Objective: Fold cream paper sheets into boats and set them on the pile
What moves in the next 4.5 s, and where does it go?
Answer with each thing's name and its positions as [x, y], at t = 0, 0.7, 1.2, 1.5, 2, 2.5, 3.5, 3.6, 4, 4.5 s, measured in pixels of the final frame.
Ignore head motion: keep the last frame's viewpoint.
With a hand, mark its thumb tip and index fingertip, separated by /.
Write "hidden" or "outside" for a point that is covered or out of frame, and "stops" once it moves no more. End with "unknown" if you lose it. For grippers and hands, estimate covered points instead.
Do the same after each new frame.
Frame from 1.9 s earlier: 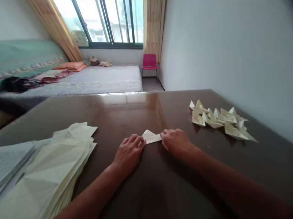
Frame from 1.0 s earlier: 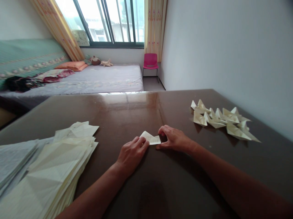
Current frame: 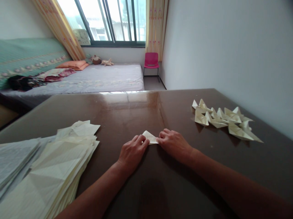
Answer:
cream folded paper boat: [150, 138] [149, 139] [148, 138] [147, 140] [146, 143] [148, 130] [150, 139] [153, 141] stops
left hand: [146, 146]/[147, 144] [145, 142]/[146, 130] [145, 142]/[147, 127] [145, 143]/[146, 127] [145, 145]/[150, 131] [141, 134]/[136, 122] [152, 152]/[157, 147] [154, 155]/[158, 151] [150, 150]/[155, 142] [153, 152]/[158, 144]
right hand: [161, 143]/[160, 145] [158, 139]/[159, 137] [155, 143]/[158, 139] [155, 145]/[155, 140] [156, 143]/[154, 141] [159, 134]/[159, 135] [162, 127]/[160, 126] [160, 130]/[159, 131] [160, 141]/[160, 141] [159, 146]/[161, 139]

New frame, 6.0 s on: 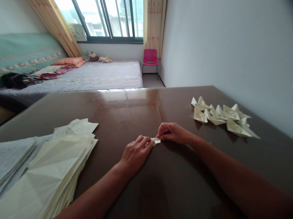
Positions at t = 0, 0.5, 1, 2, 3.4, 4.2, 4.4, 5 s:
cream folded paper boat: [155, 141] [153, 143] [152, 143] [151, 142] [148, 127] [147, 130] [144, 124] [147, 137]
left hand: [151, 149]/[154, 142] [150, 145]/[150, 144] [152, 145]/[156, 141] [151, 144]/[151, 136] [138, 129]/[138, 139] [139, 131]/[134, 141] [142, 134]/[142, 128] [147, 139]/[148, 127]
right hand: [161, 138]/[161, 135] [163, 149]/[157, 142] [160, 142]/[159, 141] [156, 142]/[156, 141] [157, 129]/[159, 132] [155, 131]/[165, 137] [154, 129]/[158, 140] [149, 146]/[149, 130]

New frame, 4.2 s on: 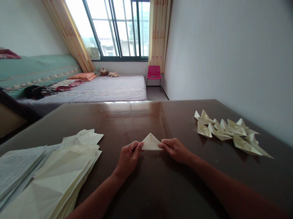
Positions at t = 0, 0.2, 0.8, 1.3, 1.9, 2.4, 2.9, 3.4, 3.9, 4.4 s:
cream folded paper boat: [151, 143] [148, 137] [151, 150] [154, 154] [153, 153] [153, 153] [154, 153] [155, 154] [153, 153] [153, 154]
left hand: [143, 143]/[138, 154] [146, 147]/[146, 141] [151, 153]/[152, 140] [153, 157]/[156, 142] [145, 154]/[148, 152] [146, 159]/[149, 160] [151, 156]/[154, 145] [151, 156]/[154, 145] [154, 164]/[153, 148] [150, 160]/[152, 159]
right hand: [159, 145]/[169, 152] [158, 142]/[162, 154] [153, 160]/[153, 143] [155, 154]/[154, 147] [160, 150]/[156, 148] [164, 153]/[159, 152] [162, 153]/[159, 153] [164, 158]/[154, 149] [161, 154]/[160, 154] [159, 157]/[155, 156]

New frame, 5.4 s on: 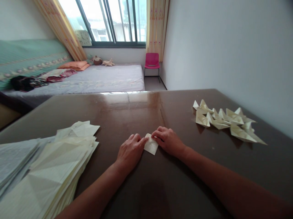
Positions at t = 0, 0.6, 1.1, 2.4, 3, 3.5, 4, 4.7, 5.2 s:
cream folded paper boat: [151, 144] [151, 144] [151, 147] [153, 141] [152, 139] [152, 138] [153, 139] [153, 143] [153, 140]
left hand: [145, 144]/[148, 139] [139, 151]/[144, 144] [145, 148]/[146, 147] [148, 147]/[150, 148] [146, 140]/[149, 136] [146, 148]/[153, 138] [143, 149]/[148, 142] [145, 145]/[146, 141] [144, 143]/[145, 137]
right hand: [154, 138]/[154, 139] [162, 147]/[159, 146] [153, 144]/[156, 141] [161, 144]/[158, 145] [158, 138]/[159, 137] [158, 142]/[154, 139] [165, 151]/[163, 151] [157, 145]/[156, 136] [156, 139]/[161, 144]

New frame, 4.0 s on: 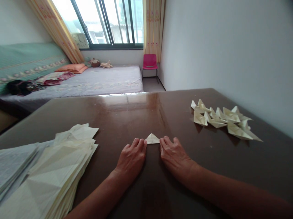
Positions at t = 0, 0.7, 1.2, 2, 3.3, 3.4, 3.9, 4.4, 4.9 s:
cream folded paper boat: [152, 139] [152, 143] [152, 140] [147, 143] [150, 145] stops
left hand: [143, 150]/[147, 142] [144, 146]/[146, 142] [143, 143]/[145, 138] [147, 144]/[145, 142] [150, 151]/[150, 142] [148, 150]/[147, 142] [143, 144]/[145, 143] [148, 147]/[150, 147] [148, 154]/[153, 146]
right hand: [165, 151]/[162, 151] [156, 145]/[155, 136] [154, 139]/[160, 144] [149, 150]/[145, 137] [153, 147]/[146, 143] [153, 147]/[146, 140] [157, 142]/[152, 142] [158, 143]/[154, 143] [158, 149]/[152, 147]

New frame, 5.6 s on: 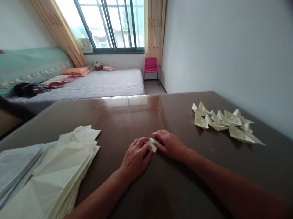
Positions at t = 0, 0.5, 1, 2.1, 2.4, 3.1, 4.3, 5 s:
cream folded paper boat: [152, 145] [152, 144] [151, 144] [149, 134] [147, 138] [150, 139] [158, 141] [170, 171]
left hand: [150, 151]/[152, 149] [147, 144]/[148, 142] [147, 146]/[148, 145] [146, 145]/[143, 132] [145, 145]/[147, 141] [147, 143]/[141, 148] [149, 152]/[149, 141] [161, 177]/[161, 172]
right hand: [155, 143]/[153, 138] [152, 143]/[153, 142] [155, 143]/[153, 146] [160, 131]/[160, 132] [158, 134]/[158, 136] [154, 147]/[152, 136] [168, 143]/[166, 141] [183, 172]/[179, 168]

